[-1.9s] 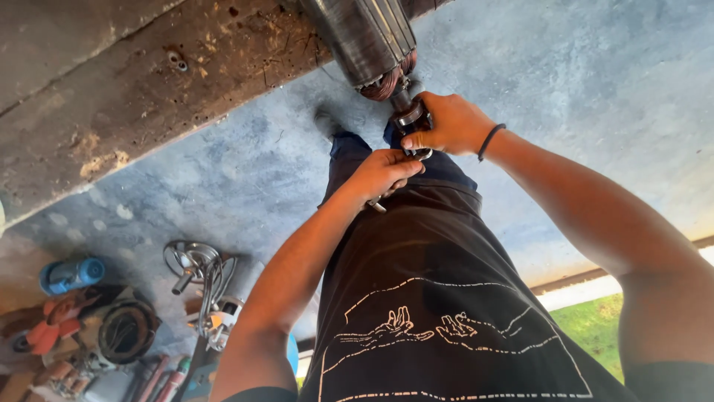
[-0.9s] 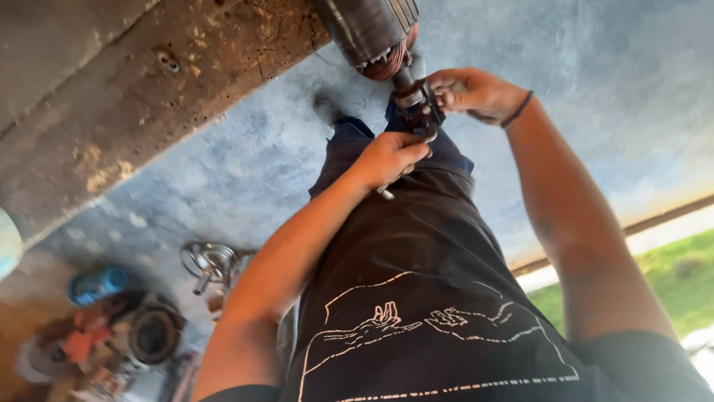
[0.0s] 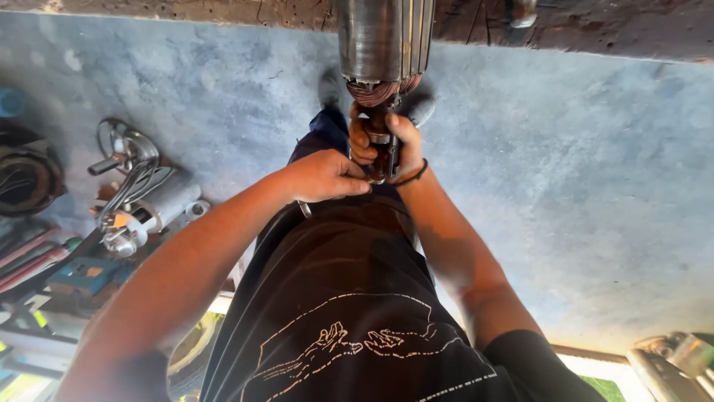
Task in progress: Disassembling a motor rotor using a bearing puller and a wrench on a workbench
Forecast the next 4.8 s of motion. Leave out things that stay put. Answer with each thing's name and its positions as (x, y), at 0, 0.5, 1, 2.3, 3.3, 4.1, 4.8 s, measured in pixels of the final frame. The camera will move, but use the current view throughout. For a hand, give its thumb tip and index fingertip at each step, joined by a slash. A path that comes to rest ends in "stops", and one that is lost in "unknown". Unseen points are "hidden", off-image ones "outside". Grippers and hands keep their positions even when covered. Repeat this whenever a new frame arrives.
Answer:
motor rotor with copper windings: (385, 50) (380, 46) (368, 41) (379, 13) (362, 25) (339, 27) (350, 36)
dark metal bearing puller: (384, 147) (371, 148) (365, 114) (380, 137) (358, 138) (349, 136) (353, 133)
silver wrench: (328, 194) (328, 192) (309, 185) (345, 180) (337, 171) (313, 172) (333, 172)
left hand: (367, 185)/(367, 187) (362, 187)/(361, 192) (347, 180)/(334, 183) (362, 186)/(343, 184) (347, 177)/(332, 185) (334, 171)/(317, 185) (339, 170)/(329, 180)
right hand: (399, 109)/(361, 135) (366, 113)/(368, 117) (344, 102)/(380, 104) (411, 91)/(339, 103) (358, 103)/(374, 96) (321, 134)/(363, 105) (328, 145)/(349, 119)

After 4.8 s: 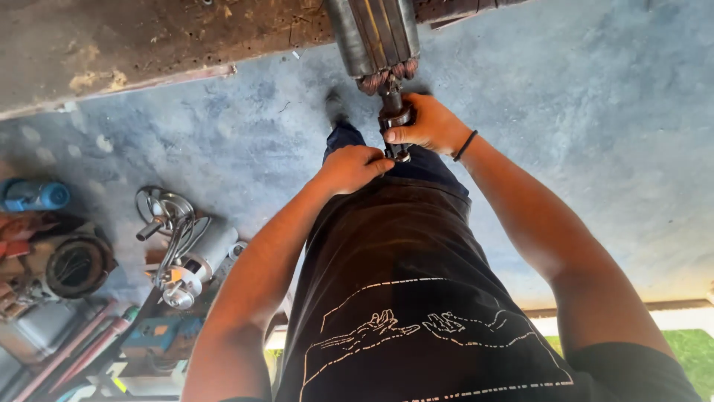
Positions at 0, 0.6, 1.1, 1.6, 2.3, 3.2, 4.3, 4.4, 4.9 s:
motor rotor with copper windings: (376, 42) (377, 43) (369, 46) (377, 42) (370, 52) (380, 37) (373, 55) (377, 59) (370, 52)
dark metal bearing puller: (395, 126) (392, 121) (398, 126) (396, 125) (389, 100) (400, 120) (389, 126) (391, 127) (387, 95)
left hand: (392, 160)/(382, 174) (398, 157)/(377, 177) (392, 157)/(376, 174) (397, 159)/(373, 176) (385, 157)/(370, 171) (391, 155)/(375, 170) (389, 155)/(358, 169) stops
right hand: (377, 141)/(386, 117) (372, 124)/(413, 115) (389, 122)/(401, 99) (420, 70)/(368, 113) (365, 92)/(397, 85) (378, 145)/(395, 101) (410, 103)/(357, 96) (405, 97)/(355, 94) (363, 95)/(385, 86)

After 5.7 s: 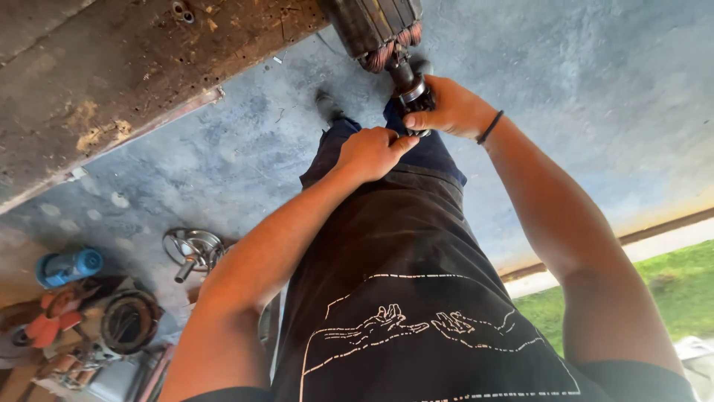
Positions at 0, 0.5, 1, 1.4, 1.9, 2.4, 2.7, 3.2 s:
motor rotor with copper windings: (376, 30) (370, 20) (372, 19) (371, 19) (364, 11) (371, 11) (374, 12) (375, 15)
dark metal bearing puller: (415, 104) (407, 101) (413, 105) (408, 83) (411, 105) (410, 94) (410, 92) (414, 106)
right hand: (404, 122)/(402, 98) (388, 120)/(432, 102) (417, 82)/(383, 77) (384, 88)/(393, 69) (407, 105)/(402, 74) (388, 119)/(424, 91) (392, 111)/(416, 82) (423, 80)/(384, 94)

